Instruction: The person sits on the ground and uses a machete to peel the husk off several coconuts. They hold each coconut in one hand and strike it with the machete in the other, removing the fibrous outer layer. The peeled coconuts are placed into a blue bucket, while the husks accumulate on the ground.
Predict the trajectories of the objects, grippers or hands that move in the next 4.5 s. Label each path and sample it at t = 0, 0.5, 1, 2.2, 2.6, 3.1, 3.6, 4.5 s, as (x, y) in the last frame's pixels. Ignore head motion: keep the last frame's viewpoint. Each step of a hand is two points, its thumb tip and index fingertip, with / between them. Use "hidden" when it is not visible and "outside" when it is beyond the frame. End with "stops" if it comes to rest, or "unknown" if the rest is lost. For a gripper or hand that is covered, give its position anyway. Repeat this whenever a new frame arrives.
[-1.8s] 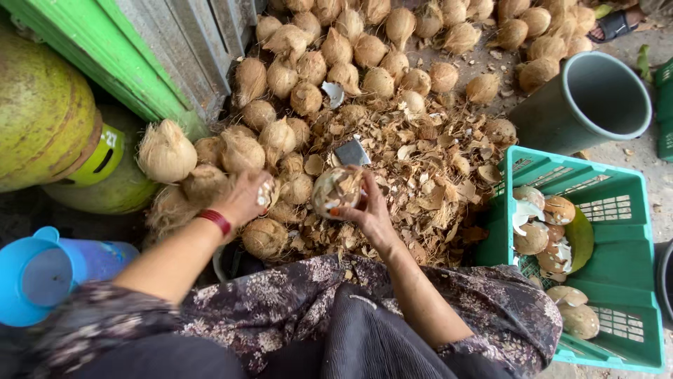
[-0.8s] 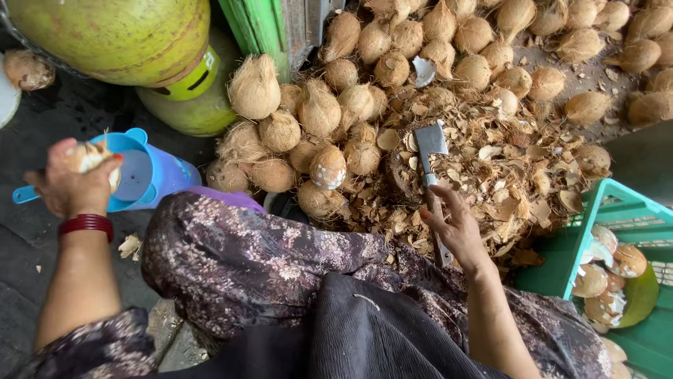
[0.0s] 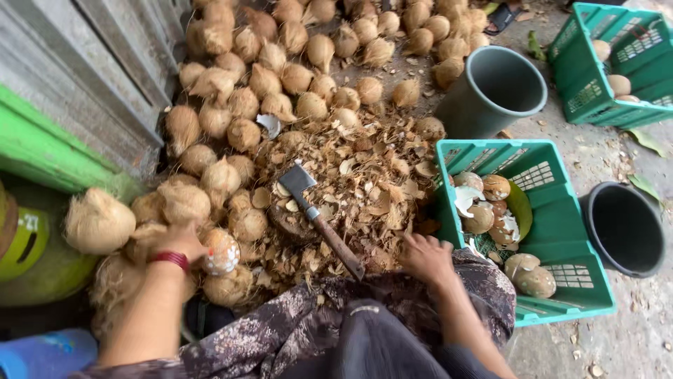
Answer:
machete with wooden handle: (317, 218) (317, 218) (324, 246) (307, 242) (313, 245) (313, 244) (313, 238) (308, 239)
small peeled coconut with white patches: (219, 252) (231, 242) (263, 227) (274, 217) (282, 217) (280, 213) (279, 217) (274, 225)
left hand: (212, 266)/(204, 223) (258, 243)/(221, 209) (285, 236)/(253, 196) (289, 238)/(272, 197) (293, 242)/(275, 196) (293, 238)/(268, 191) (297, 241)/(277, 196) (283, 246)/(271, 203)
right hand: (396, 256)/(401, 236) (321, 255)/(323, 219) (314, 264)/(315, 262) (306, 268)/(305, 264) (307, 264)/(305, 261) (308, 262)/(309, 261) (304, 264)/(306, 261) (302, 261)/(305, 257)

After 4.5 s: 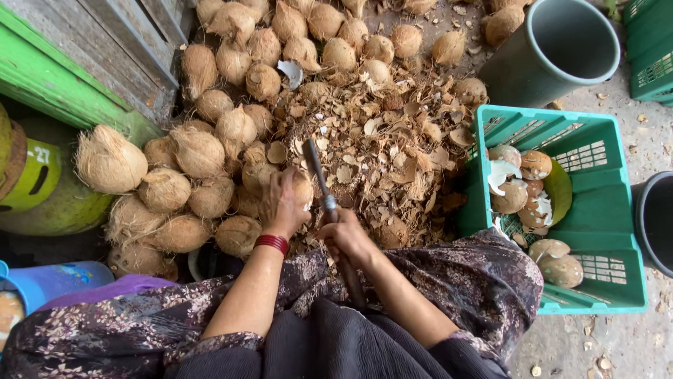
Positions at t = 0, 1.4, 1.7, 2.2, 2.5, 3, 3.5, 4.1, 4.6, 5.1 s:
machete with wooden handle: (331, 211) (339, 206) (329, 216) (335, 219) (346, 216) (341, 203) (337, 208) (336, 218) (336, 211) (327, 214)
left hand: (302, 212)/(293, 167) (318, 208)/(297, 162) (324, 208)/(295, 163) (314, 208)/(297, 157) (311, 198)/(278, 160) (318, 210)/(286, 163) (311, 210)/(283, 165) (309, 208)/(280, 164) (309, 208)/(289, 162) (312, 211)/(284, 159)
right hand: (323, 232)/(326, 228) (330, 233)/(335, 230) (321, 240)/(323, 234) (327, 239)/(328, 236) (335, 238)/(340, 238) (324, 233)/(331, 230) (322, 238)/(331, 238) (322, 244)/(327, 239) (325, 238)/(334, 235) (321, 240)/(324, 233)

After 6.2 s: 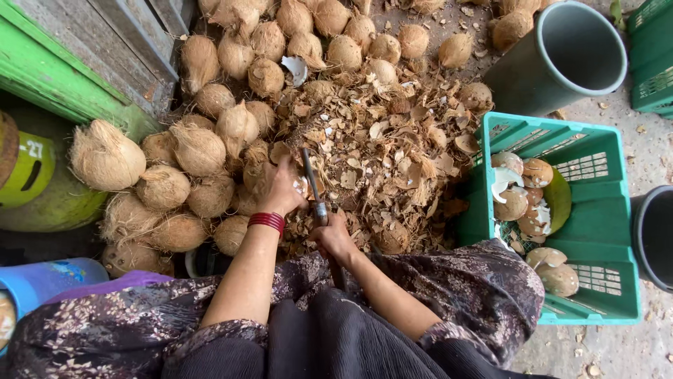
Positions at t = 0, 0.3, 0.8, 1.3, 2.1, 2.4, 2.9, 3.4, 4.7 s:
machete with wooden handle: (321, 213) (343, 190) (354, 211) (342, 218) (330, 209) (321, 215) (358, 212) (367, 206) (367, 190)
small peeled coconut with white patches: (291, 183) (294, 178) (295, 180) (296, 169) (543, 206) (559, 252) hidden hidden hidden
left hand: (307, 207)/(287, 157) (308, 209)/(289, 162) (307, 209)/(294, 157) (280, 173)/(301, 154) (498, 213)/(498, 194) (324, 155)/(312, 140) (243, 191)/(228, 183) (299, 233)/(296, 212) (296, 194)/(290, 177)
right hand: (310, 235)/(313, 228) (322, 220)/(330, 221) (338, 232)/(343, 229) (333, 246)/(338, 242) (332, 239)/(332, 230) (335, 243)/(334, 234) (344, 228)/(346, 226) (355, 221)/(355, 223) (354, 217)/(359, 217)

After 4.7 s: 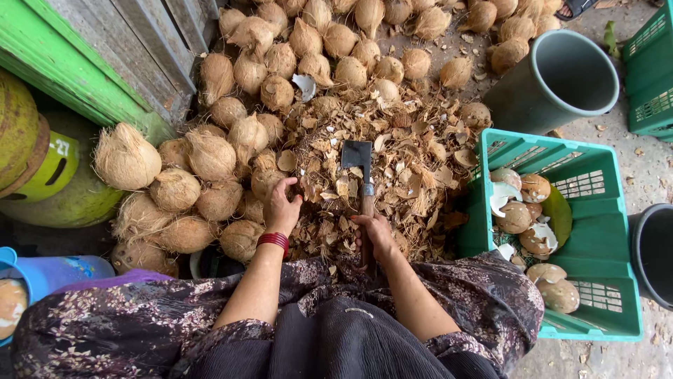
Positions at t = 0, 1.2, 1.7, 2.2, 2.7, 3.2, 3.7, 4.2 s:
machete with wooden handle: (367, 196) (392, 171) stops
round brown husked coconut: (227, 112) (231, 100) (241, 78) (232, 215) (250, 203) stops
oval husked coconut with long tuft: (216, 77) (216, 77) (216, 77) (216, 77) (216, 77) (218, 70) (228, 66) (313, 136)
left hand: (298, 197)/(293, 181) (283, 156)/(283, 141) (277, 137)/(275, 126) (183, 136)/(179, 127) (214, 135)/(201, 131) (212, 134)/(202, 131) (214, 136)/(203, 133) (258, 130)/(248, 126)
right hand: (353, 220)/(358, 221) (231, 112)/(213, 94) (238, 81)/(251, 55) (241, 215)/(209, 187) (248, 89)/(236, 76) (223, 84)/(203, 69) (232, 51)/(235, 51) (344, 140)/(335, 144)

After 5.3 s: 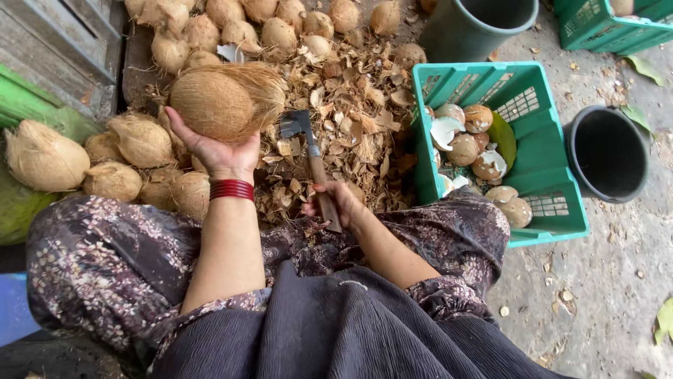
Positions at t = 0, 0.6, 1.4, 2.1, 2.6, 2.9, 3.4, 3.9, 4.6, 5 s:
machete with wooden handle: (314, 160) (301, 186) (331, 183) (313, 186) (300, 193) (314, 166) (304, 189) (304, 193) (301, 190) (341, 119)
oval husked coconut with long tuft: (221, 102) (205, 128) (130, 138) (237, 154) (253, 156) (250, 159) (253, 162) (238, 149) (249, 149) (252, 153)
left hand: (168, 112)/(182, 107) (154, 140)/(178, 137) (77, 167)/(102, 161) (260, 174)/(230, 129) (274, 180)/(245, 130) (269, 182)/(238, 131) (253, 187)/(248, 131) (268, 169)/(215, 138) (258, 167)/(238, 123) (263, 181)/(243, 134)
right hand: (317, 189)/(312, 194) (297, 216)/(300, 209) (317, 208)/(313, 204) (295, 207)/(300, 207) (290, 205)/(290, 197) (298, 202)/(309, 201) (295, 213)/(299, 206) (293, 218)/(298, 212) (294, 208)/(292, 191) (306, 168)/(313, 165)

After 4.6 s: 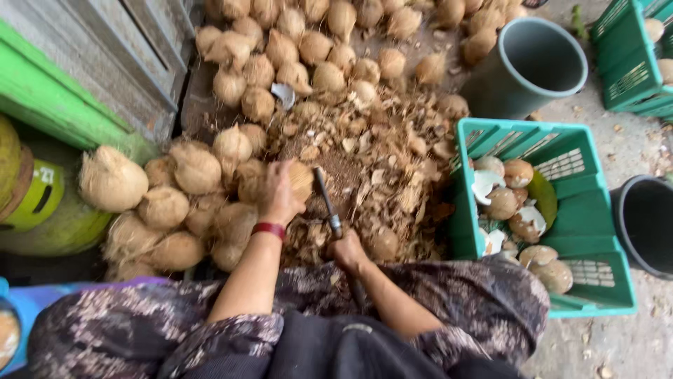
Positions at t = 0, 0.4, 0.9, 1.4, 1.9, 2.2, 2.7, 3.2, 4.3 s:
machete with wooden handle: (335, 224) (391, 164) (337, 226) (341, 219) (372, 178) (372, 178) (372, 178) (372, 178) (372, 207)
oval husked coconut with long tuft: (293, 182) (298, 186) (297, 188) (302, 192) (308, 189) (303, 171) (299, 170) (290, 183) (290, 198)
left hand: (298, 199)/(285, 157) (301, 213)/(291, 168) (304, 210)/(287, 169) (302, 219)/(304, 172) (313, 205)/(306, 163) (305, 182)/(310, 162) (318, 174)/(298, 147) (301, 166)/(274, 151) (309, 217)/(282, 180)
right hand: (330, 242)/(328, 226) (356, 208)/(364, 206) (330, 249)/(336, 240) (334, 244)/(336, 240) (360, 204)/(349, 171) (317, 192)/(327, 177) (310, 212)/(326, 223) (343, 301)/(351, 298) (359, 226)/(359, 220)

